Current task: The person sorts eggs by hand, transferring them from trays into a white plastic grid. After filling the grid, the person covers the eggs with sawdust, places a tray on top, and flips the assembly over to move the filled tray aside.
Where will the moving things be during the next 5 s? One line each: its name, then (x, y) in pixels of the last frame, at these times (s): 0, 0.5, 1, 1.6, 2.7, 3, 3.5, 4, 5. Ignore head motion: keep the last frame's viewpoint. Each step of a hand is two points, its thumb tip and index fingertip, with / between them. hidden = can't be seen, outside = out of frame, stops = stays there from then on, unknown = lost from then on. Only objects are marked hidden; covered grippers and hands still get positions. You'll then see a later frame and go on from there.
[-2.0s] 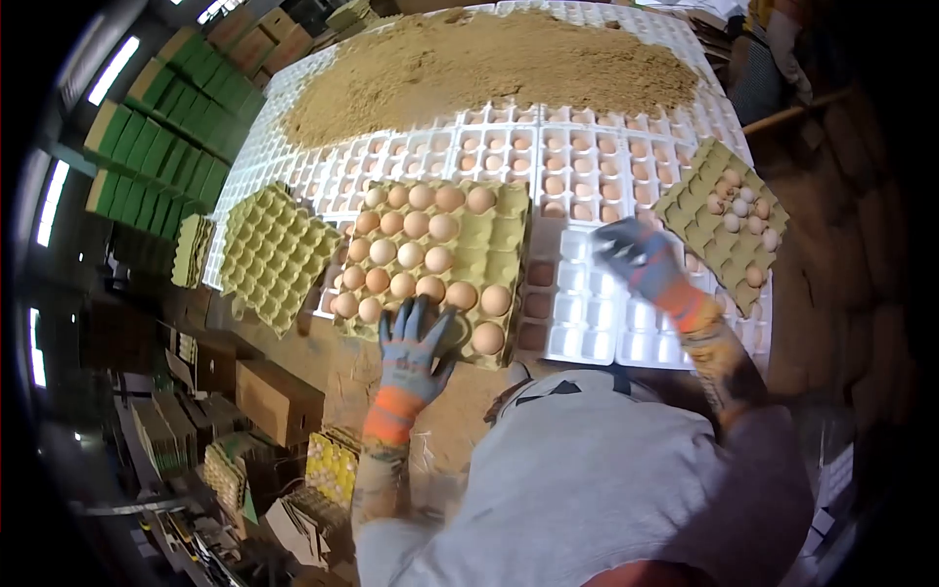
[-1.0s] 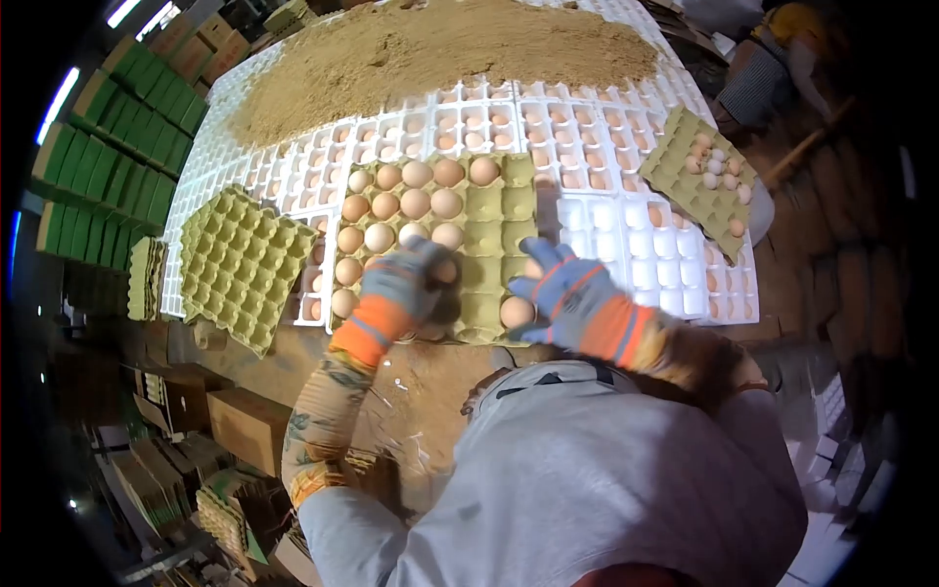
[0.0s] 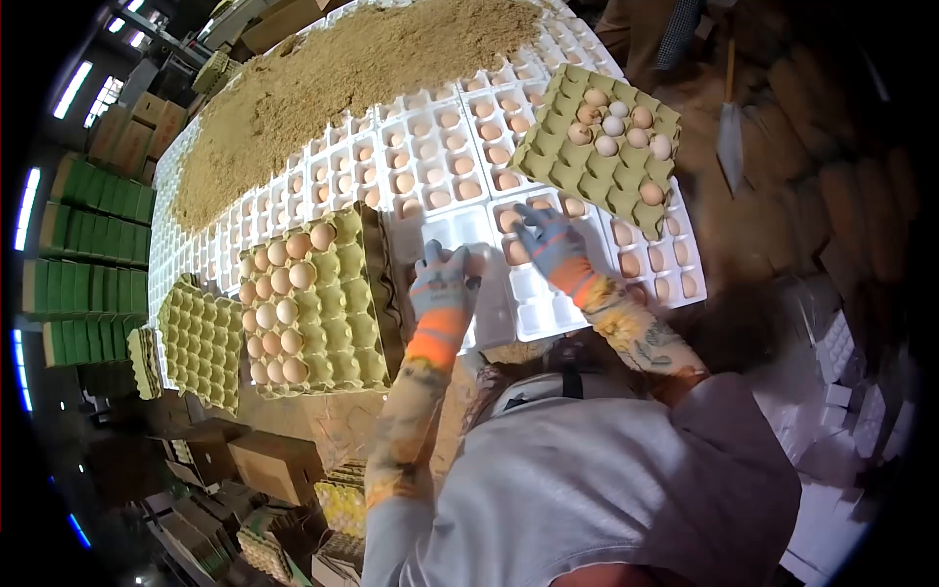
brown egg: (321, 235) (321, 235) (321, 235) (290, 249) hidden hidden hidden hidden hidden
left hand: (475, 282)/(466, 254) (421, 203)/(409, 191) (302, 354)/(275, 329) (226, 370)/(224, 360) (337, 303)/(310, 269) (556, 249)/(549, 222) (555, 279)/(561, 261) (327, 355)/(299, 342) (210, 355)/(208, 343)
right hand: (518, 231)/(521, 210) (547, 273)/(529, 249) (381, 261)/(373, 231) (300, 300)/(290, 274) (583, 249)/(600, 217) (609, 269)/(617, 237) (601, 288)/(592, 264) (443, 288)/(430, 264) (258, 247)/(252, 225)

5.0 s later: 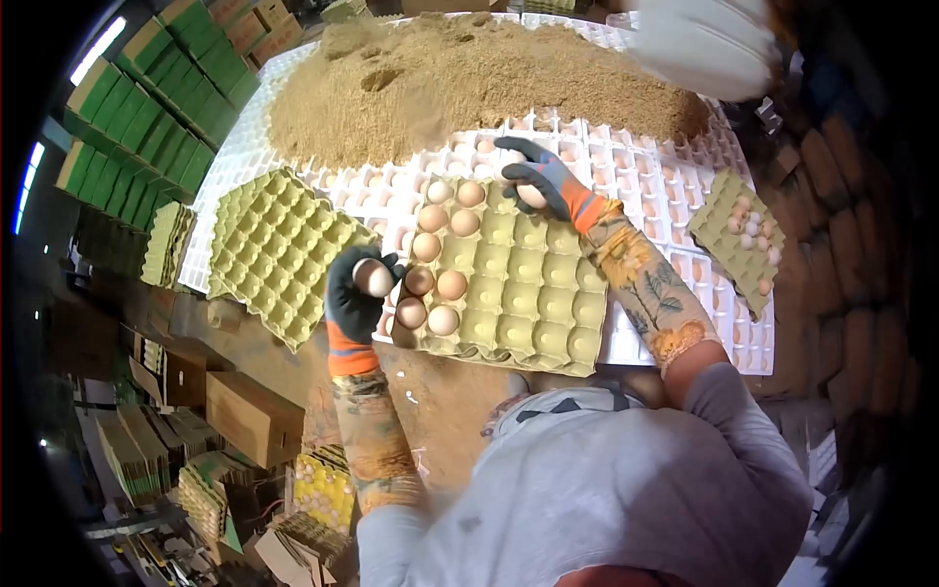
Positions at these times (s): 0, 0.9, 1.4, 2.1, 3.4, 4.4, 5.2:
brown egg: (464, 222) (464, 222) (588, 231) (640, 343) hidden hidden hidden
left hand: (378, 260)/(377, 245) (460, 228)/(465, 209) (583, 256)/(587, 217) (650, 344)/(644, 321) (419, 295)/(393, 265) (386, 258)/(405, 247) (380, 267)/(398, 246)
right hand: (498, 177)/(490, 153) (689, 279)/(690, 269) (617, 266)/(610, 240) (695, 294)/(698, 275) (434, 197)/(429, 179) (659, 305)/(648, 295) (609, 275)/(588, 271)

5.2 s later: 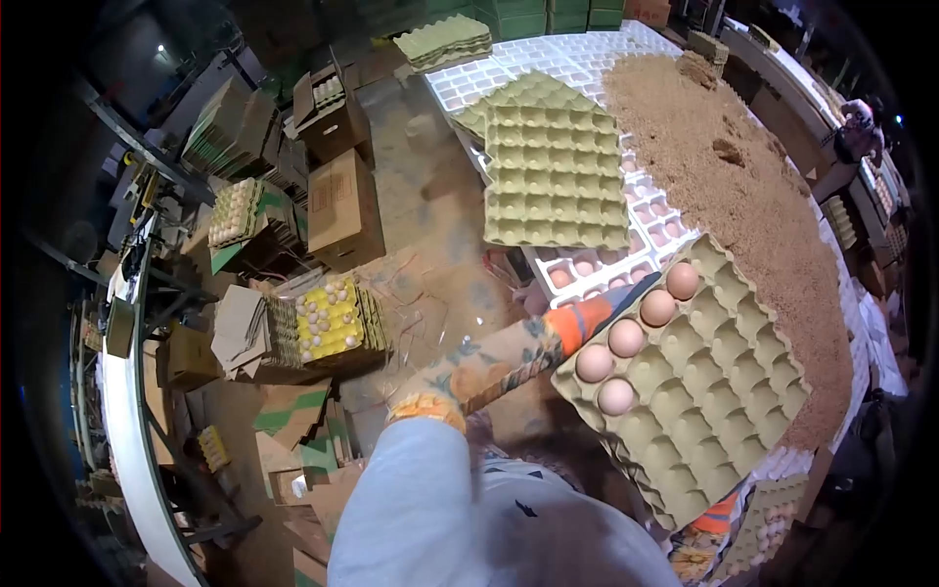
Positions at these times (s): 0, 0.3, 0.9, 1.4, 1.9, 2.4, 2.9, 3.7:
green pulp egg tray: (685, 379) (538, 288) (312, 241) (315, 198) (327, 216) (321, 189) stops
stack of green pulp trays: (555, 176) (555, 176) (555, 176) (555, 176) (555, 176) (555, 176) (563, 179) (533, 98)
left hand: (644, 290)/(660, 290) (420, 221)/(453, 207) (261, 282)/(270, 265) (275, 210)/(280, 202) (295, 226)/(299, 228) (352, 170)/(357, 168) (518, 126)/(529, 110) (467, 94)/(471, 86)
right hand: (719, 464)/(711, 446) (639, 360)/(621, 339) (334, 198)/(332, 200) (343, 191)/(342, 196) (359, 196)/(362, 202) (384, 117)/(390, 104) (560, 265)/(585, 289) (583, 147)/(614, 150)

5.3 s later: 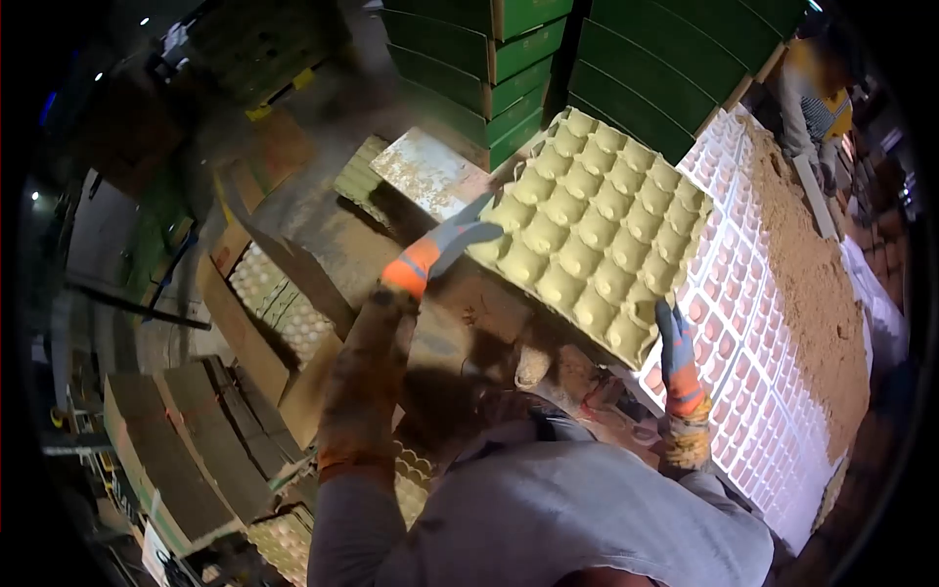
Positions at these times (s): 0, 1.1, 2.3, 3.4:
stack of green pulp trays: (594, 232) (363, 183) (356, 154) (358, 139)
empty green pulp trays: (591, 241) (404, 205) (370, 168) (376, 157)
pile of empty pulp trays: hidden (400, 209) (371, 181) (377, 157)
left hand: (494, 231)/(498, 201) (298, 301)/(313, 257) (370, 183)/(351, 198) (383, 197)/(391, 198)
right hand: (658, 315)/(659, 292) (502, 299)/(518, 209) (387, 117)/(388, 123) (331, 160)/(336, 151)

